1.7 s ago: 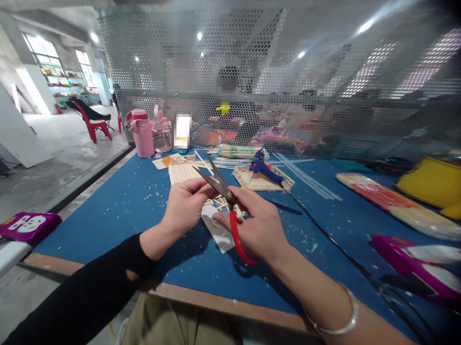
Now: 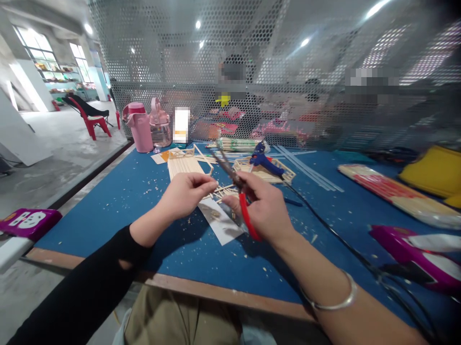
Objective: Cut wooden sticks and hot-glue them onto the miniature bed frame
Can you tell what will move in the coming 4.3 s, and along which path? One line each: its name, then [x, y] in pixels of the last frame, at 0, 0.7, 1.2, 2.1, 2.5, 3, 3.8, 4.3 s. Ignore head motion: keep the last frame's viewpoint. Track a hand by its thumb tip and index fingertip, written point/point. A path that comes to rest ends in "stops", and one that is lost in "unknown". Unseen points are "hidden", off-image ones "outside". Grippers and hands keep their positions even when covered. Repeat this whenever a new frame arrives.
scissors with red and yellow handles: [239, 184] [268, 175] [266, 177] [260, 179] [257, 180] [266, 171] [256, 179] [254, 178]
left hand: [218, 185]/[219, 192] [197, 205]/[201, 209] [204, 207]/[209, 212] [215, 208]/[212, 210] [216, 198]/[217, 202] [207, 192]/[209, 195] [235, 243]/[238, 248] [205, 201]/[209, 206]
right hand: [220, 196]/[229, 178] [246, 180]/[251, 169] [243, 181]/[249, 170] [235, 185]/[244, 171] [236, 187]/[242, 175] [247, 180]/[251, 167] [238, 185]/[243, 169] [240, 184]/[243, 171]

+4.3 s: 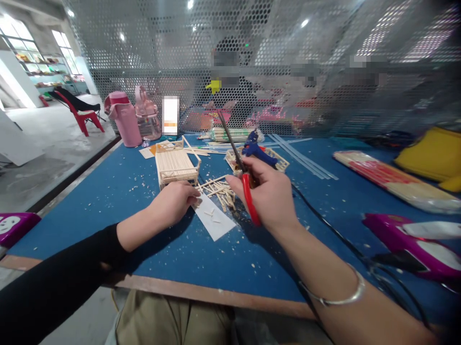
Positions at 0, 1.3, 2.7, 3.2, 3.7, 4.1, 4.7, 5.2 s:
scissors with red and yellow handles: [242, 169] [247, 167] [241, 170] [241, 171] [240, 171] [241, 171] [241, 170] [228, 174]
short wooden stick piece: hidden hidden hidden [184, 181] [187, 184] [191, 187] [198, 193] [215, 187]
left hand: [193, 196]/[198, 200] [170, 187]/[158, 185] [182, 179]/[183, 184] [182, 181]/[182, 184] [189, 179]/[188, 182] [190, 177]/[189, 180] [193, 196]/[192, 201] [211, 187]/[208, 201]
right hand: [227, 176]/[231, 162] [235, 176]/[236, 161] [231, 179]/[232, 165] [231, 179]/[233, 165] [231, 181]/[231, 166] [231, 180]/[231, 166] [232, 180]/[232, 165] [213, 181]/[215, 175]

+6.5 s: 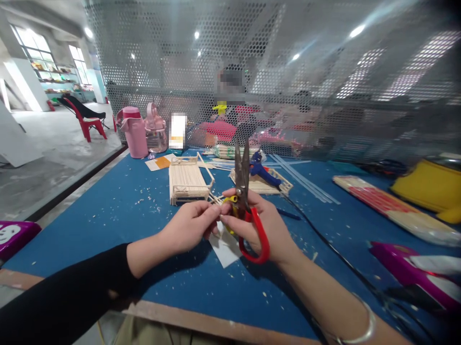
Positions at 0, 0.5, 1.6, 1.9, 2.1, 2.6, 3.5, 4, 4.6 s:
scissors with red and yellow handles: [243, 199] [244, 203] [229, 215] [229, 218] [230, 218] [229, 210] [229, 219] stops
short wooden stick piece: [220, 212] [223, 218] [215, 208] [214, 211] [213, 210] [215, 203] [216, 212] [216, 210] [216, 216]
left hand: [226, 203]/[218, 225] [231, 212]/[221, 233] [219, 202]/[221, 211] [217, 205]/[217, 214] [216, 204]/[214, 213] [218, 200]/[214, 212] [222, 209]/[216, 219] [221, 210]/[211, 220] [222, 209]/[215, 225]
right hand: [222, 215]/[224, 197] [224, 218]/[225, 199] [211, 233]/[211, 206] [217, 226]/[213, 210] [219, 226]/[214, 212] [216, 221]/[213, 212] [214, 233]/[214, 216] [217, 234]/[215, 226] [212, 235]/[213, 212]

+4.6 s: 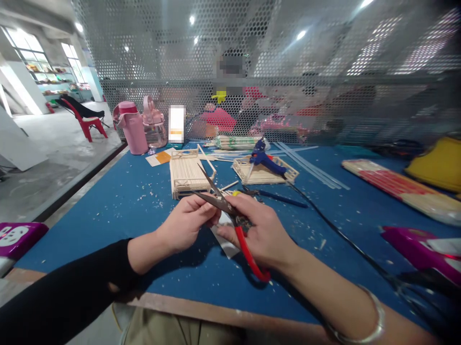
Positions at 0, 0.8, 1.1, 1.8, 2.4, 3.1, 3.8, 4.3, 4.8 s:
scissors with red and yellow handles: [231, 210] [253, 188] [257, 182] [251, 189] [229, 201] [230, 203] [231, 209] [233, 201] [230, 205]
short wooden stick piece: [218, 208] [224, 208] [225, 206] [218, 197] [216, 198] [216, 200] [217, 204] [215, 198] [212, 202]
left hand: [224, 201]/[217, 218] [229, 206]/[221, 220] [214, 192]/[224, 215] [226, 196]/[223, 203] [216, 196]/[219, 196] [213, 204]/[219, 201] [214, 200]/[220, 206] [212, 195]/[219, 205] [211, 200]/[216, 207]
right hand: [215, 228]/[216, 204] [226, 207]/[231, 187] [228, 204]/[235, 185] [230, 199]/[231, 186] [215, 225]/[218, 195] [216, 231]/[220, 194] [217, 226]/[215, 203] [219, 213]/[235, 198] [219, 215]/[229, 212]

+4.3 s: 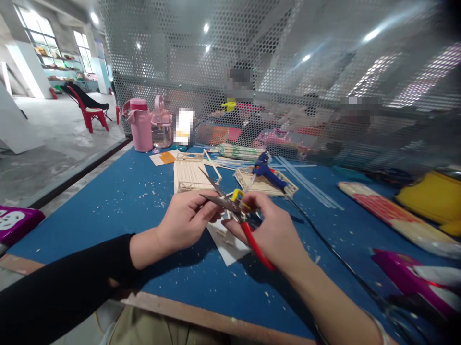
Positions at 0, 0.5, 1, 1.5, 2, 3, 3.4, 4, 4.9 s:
scissors with red and yellow handles: [236, 209] [234, 213] [234, 215] [255, 200] [234, 210] [238, 216] [238, 205] [234, 211] [244, 203]
left hand: [219, 201]/[224, 212] [218, 206]/[221, 213] [214, 208]/[223, 208] [226, 197]/[222, 208] [229, 203]/[223, 217] [228, 206]/[224, 219] [224, 201]/[222, 206] [220, 207]/[222, 207] [228, 211]/[226, 214]
right hand: [222, 219]/[239, 206] [223, 221]/[232, 219] [231, 223]/[239, 228] [240, 204]/[240, 209] [227, 224]/[231, 218] [235, 227]/[243, 229] [234, 218]/[239, 214] [232, 223]/[237, 215] [229, 211]/[232, 219]

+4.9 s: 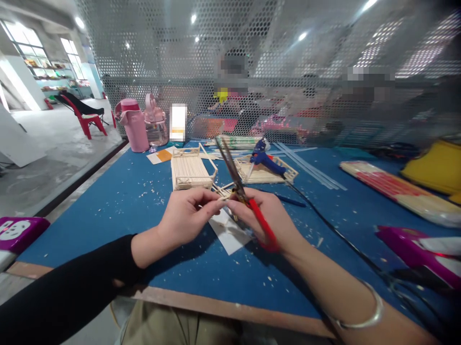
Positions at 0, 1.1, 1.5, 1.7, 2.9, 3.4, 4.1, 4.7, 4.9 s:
scissors with red and yellow handles: [241, 193] [245, 191] [233, 199] [232, 200] [237, 203] [250, 185] [263, 176] stops
short wooden stick piece: [224, 201] [223, 195] [219, 194] [216, 195] [220, 196] [224, 203] [227, 202] [224, 201] [228, 204]
left hand: [224, 201]/[223, 205] [219, 193]/[222, 196] [215, 191]/[220, 195] [216, 189]/[215, 191] [217, 192]/[218, 192] [222, 198]/[219, 215] [229, 204]/[234, 197] [232, 195]/[222, 213] [237, 203]/[221, 220]
right hand: [226, 202]/[230, 209] [231, 205]/[230, 203] [237, 212]/[230, 205] [233, 212]/[231, 205] [236, 209]/[240, 215] [229, 203]/[232, 203] [228, 200]/[233, 197] stops

